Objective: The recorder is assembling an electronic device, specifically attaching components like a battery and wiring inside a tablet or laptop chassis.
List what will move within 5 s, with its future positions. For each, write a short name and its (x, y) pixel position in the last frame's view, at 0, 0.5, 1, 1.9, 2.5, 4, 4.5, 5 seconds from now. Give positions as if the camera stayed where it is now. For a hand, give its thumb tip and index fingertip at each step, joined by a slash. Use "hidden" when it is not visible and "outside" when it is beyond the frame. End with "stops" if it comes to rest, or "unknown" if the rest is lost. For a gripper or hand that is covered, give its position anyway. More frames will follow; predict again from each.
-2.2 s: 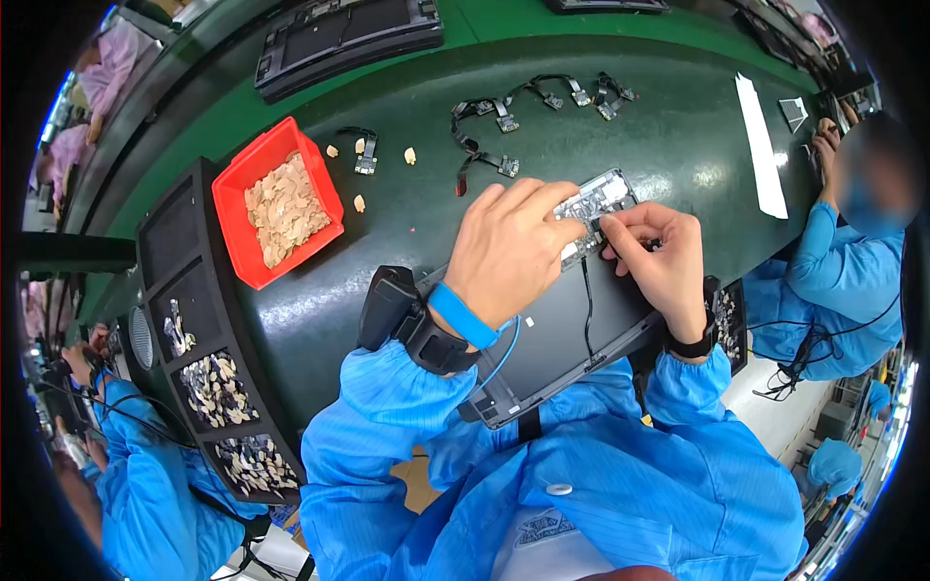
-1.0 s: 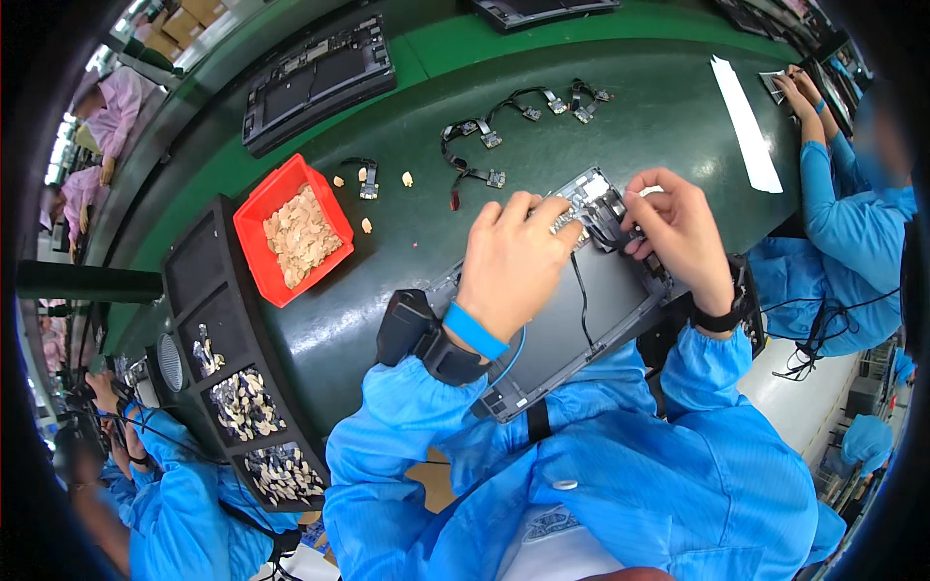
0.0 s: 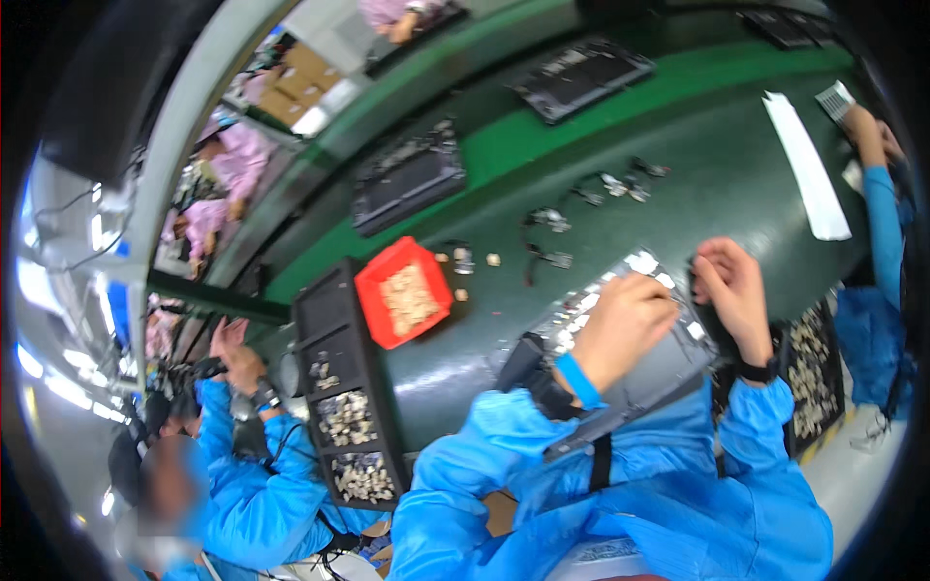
open grey tablet chassis: (610, 349) (610, 349) (596, 345) (572, 369) (614, 359) (635, 70) stops
open grey tablet chassis: (581, 77) (581, 77) (581, 77) (581, 77) (581, 77) (525, 105) (516, 81) (602, 366)
left hand: (670, 321)/(670, 312) (691, 377)/(667, 302) (681, 368)/(685, 315) (523, 392)/(504, 394) (554, 413)/(548, 388) (579, 389)/(581, 380) (587, 393)/(588, 383) (555, 418)/(528, 377)
right hand: (699, 260)/(699, 254) (685, 278)/(690, 282) (689, 296)/(696, 302) (692, 277)/(710, 289) (754, 254)/(759, 267) (560, 77)/(586, 73) (585, 41)/(579, 52) (727, 340)/(737, 292)

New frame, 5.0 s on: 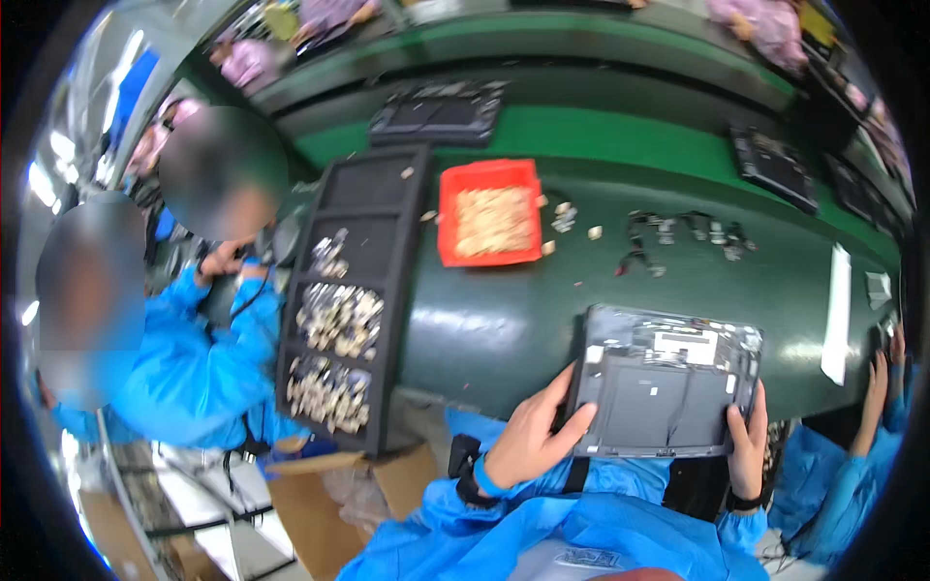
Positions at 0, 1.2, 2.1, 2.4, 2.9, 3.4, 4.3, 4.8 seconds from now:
open grey tablet chassis: (668, 382) (652, 365) (653, 356) stops
black flex cable with small board: hidden hidden hidden hidden (612, 417) (614, 429) (606, 393) (617, 409)
left hand: (593, 413)/(576, 362) (305, 241)/(302, 234) (362, 290)/(356, 267) (549, 379)/(549, 365) (601, 423)/(607, 404) (579, 406)/(575, 386) (504, 235)/(491, 203) (614, 403)/(626, 380)
right hand: (732, 412)/(750, 379) (720, 372)/(716, 362) (734, 381)/(735, 366) (683, 432)/(695, 394) (631, 425)/(629, 389) (598, 436)/(592, 412) (625, 410)/(607, 384) (617, 416)/(606, 392)

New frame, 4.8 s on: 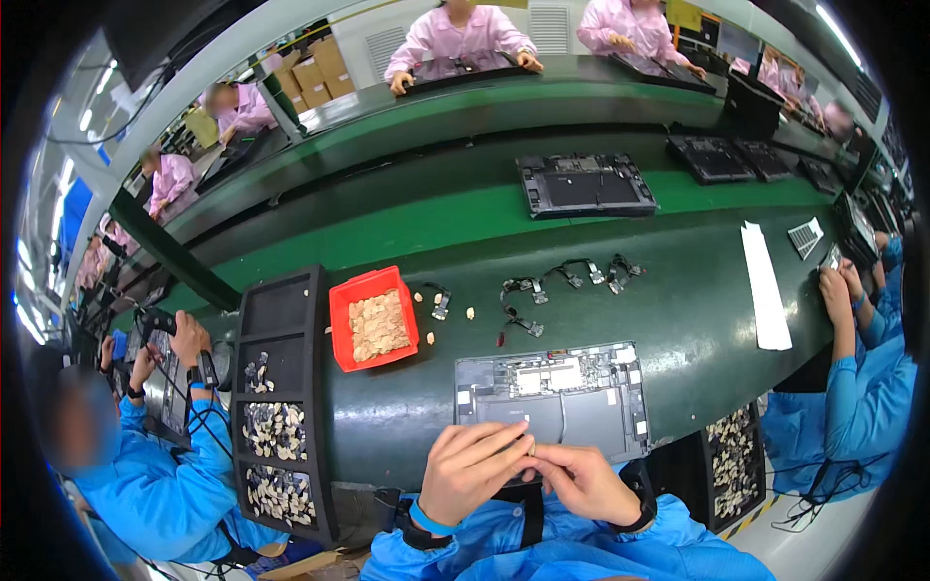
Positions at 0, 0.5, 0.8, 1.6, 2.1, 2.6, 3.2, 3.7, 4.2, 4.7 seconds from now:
black flex cable with small board: (529, 465) (504, 490) (514, 478) (523, 458) (604, 461) (643, 408) (648, 380) (638, 386) stops
left hand: (524, 461)/(525, 439) (494, 479)/(507, 471) (481, 461)/(494, 463) (540, 452)/(531, 439) (609, 481)/(596, 476) (494, 484)/(484, 463) (608, 397)/(624, 377) (605, 403)/(618, 385) stops
right hand: (534, 470)/(517, 452) (518, 493)/(496, 483) (534, 497)/(510, 483) (549, 455)/(538, 427) (605, 463)/(598, 449) (643, 401)/(644, 394) (649, 372)/(649, 368) (634, 382)/(635, 378) stops

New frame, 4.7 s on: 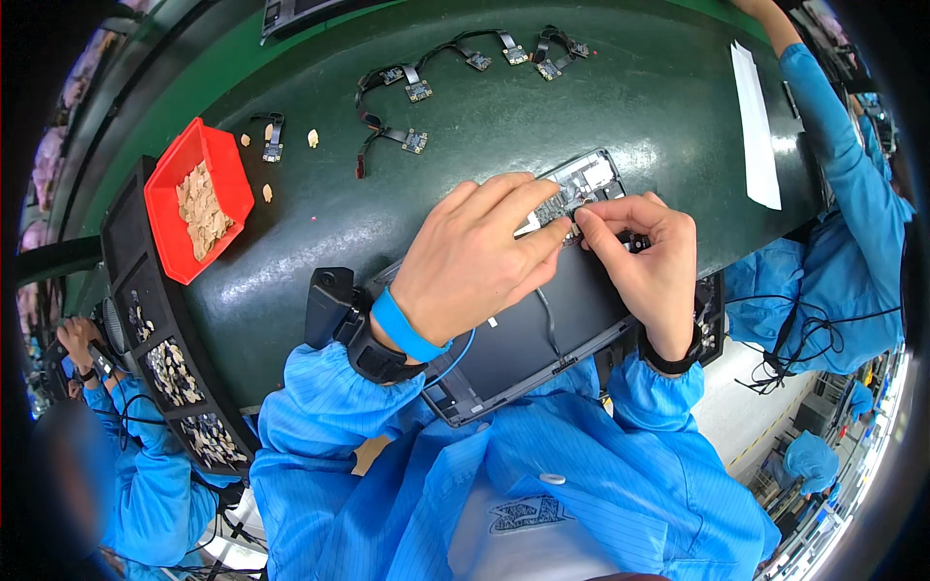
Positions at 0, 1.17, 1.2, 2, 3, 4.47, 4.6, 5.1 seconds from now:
open grey tablet chassis: (523, 295) (523, 295) (523, 295) (523, 295) (506, 269) (274, 16) outside outside
black flex cable with small board: (586, 225) (621, 237) (623, 236) (623, 239) hidden hidden hidden hidden
left hand: (544, 254)/(559, 225) (607, 255)/(621, 220) (610, 258)/(624, 222) (606, 259)/(612, 243) (583, 336)/(606, 258) (404, 328)/(399, 315) (410, 326)/(405, 313) (394, 319)/(393, 309)
right hand: (588, 219)/(589, 214) (638, 208)/(650, 152) (640, 207)/(650, 153) (663, 196)/(664, 172) (622, 231)/(625, 218) outside outside outside

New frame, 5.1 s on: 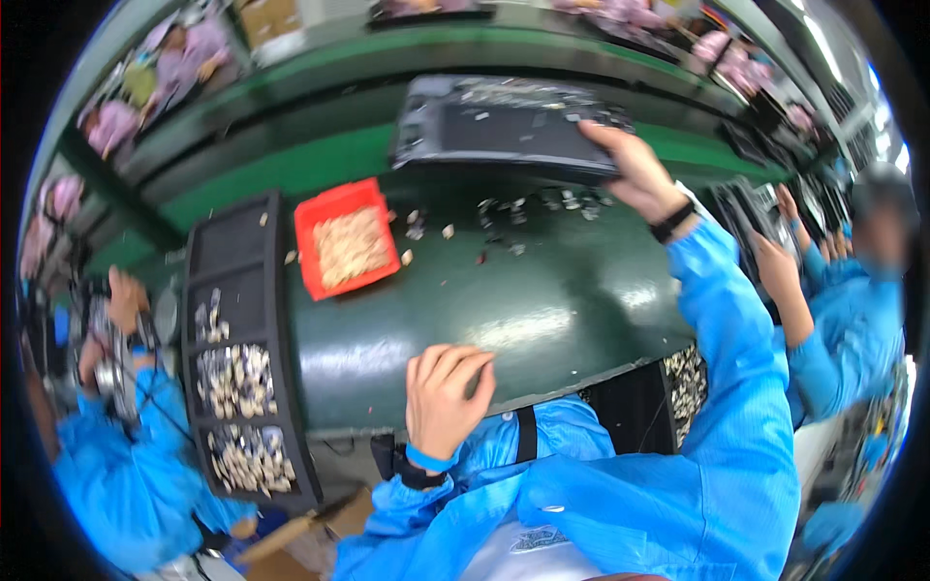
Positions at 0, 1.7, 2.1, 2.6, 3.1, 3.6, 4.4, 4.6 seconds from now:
open grey tablet chassis: hidden (754, 232) (764, 242) (597, 324) stops
black flex cable with small board: hidden hidden hidden hidden (192, 352) (485, 346) (496, 344) (506, 351)
left hand: (488, 371)/(491, 361) (478, 377)/(482, 367) (505, 378)/(502, 358) (249, 378)/(239, 362) (209, 343)/(188, 328) (483, 353)/(459, 341) (492, 354)/(480, 331) (501, 357)/(493, 335)
right hand: (584, 122)/(572, 127) (784, 269)/(778, 266) (798, 282)/(789, 273) (685, 324)/(677, 312) (630, 347)/(632, 317) (512, 360)/(506, 341) (514, 357)/(500, 336) (520, 357)/(505, 340)

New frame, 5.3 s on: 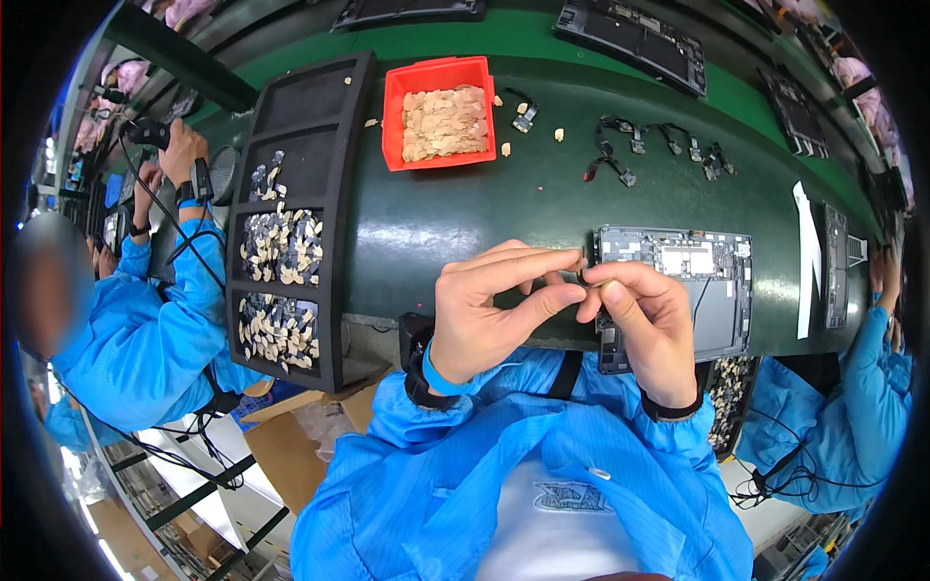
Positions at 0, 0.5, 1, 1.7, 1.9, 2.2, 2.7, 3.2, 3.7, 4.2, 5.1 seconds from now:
black flex cable with small board: (583, 273) (581, 300) (597, 248) (601, 263) (569, 258) (611, 195) (683, 306) (727, 280) (715, 280) (714, 280) (723, 285)
left hand: (566, 290)/(569, 250) (574, 312)/(583, 279) (487, 166)/(487, 147) (590, 252)/(597, 240) (546, 223)/(548, 217) (476, 143)/(467, 125) (673, 312)/(676, 296) (684, 255)/(717, 262) (675, 257)/(709, 265) unknown
right hand: (606, 288)/(578, 277) (586, 319)/(574, 300) (611, 262)/(589, 239) (615, 280)/(597, 256) (605, 286)/(579, 256) (632, 251)/(620, 203) (704, 301)/(703, 275) (735, 273)/(730, 273) (723, 273)/(718, 278) (722, 273)/(717, 279) (730, 273)/(726, 277)

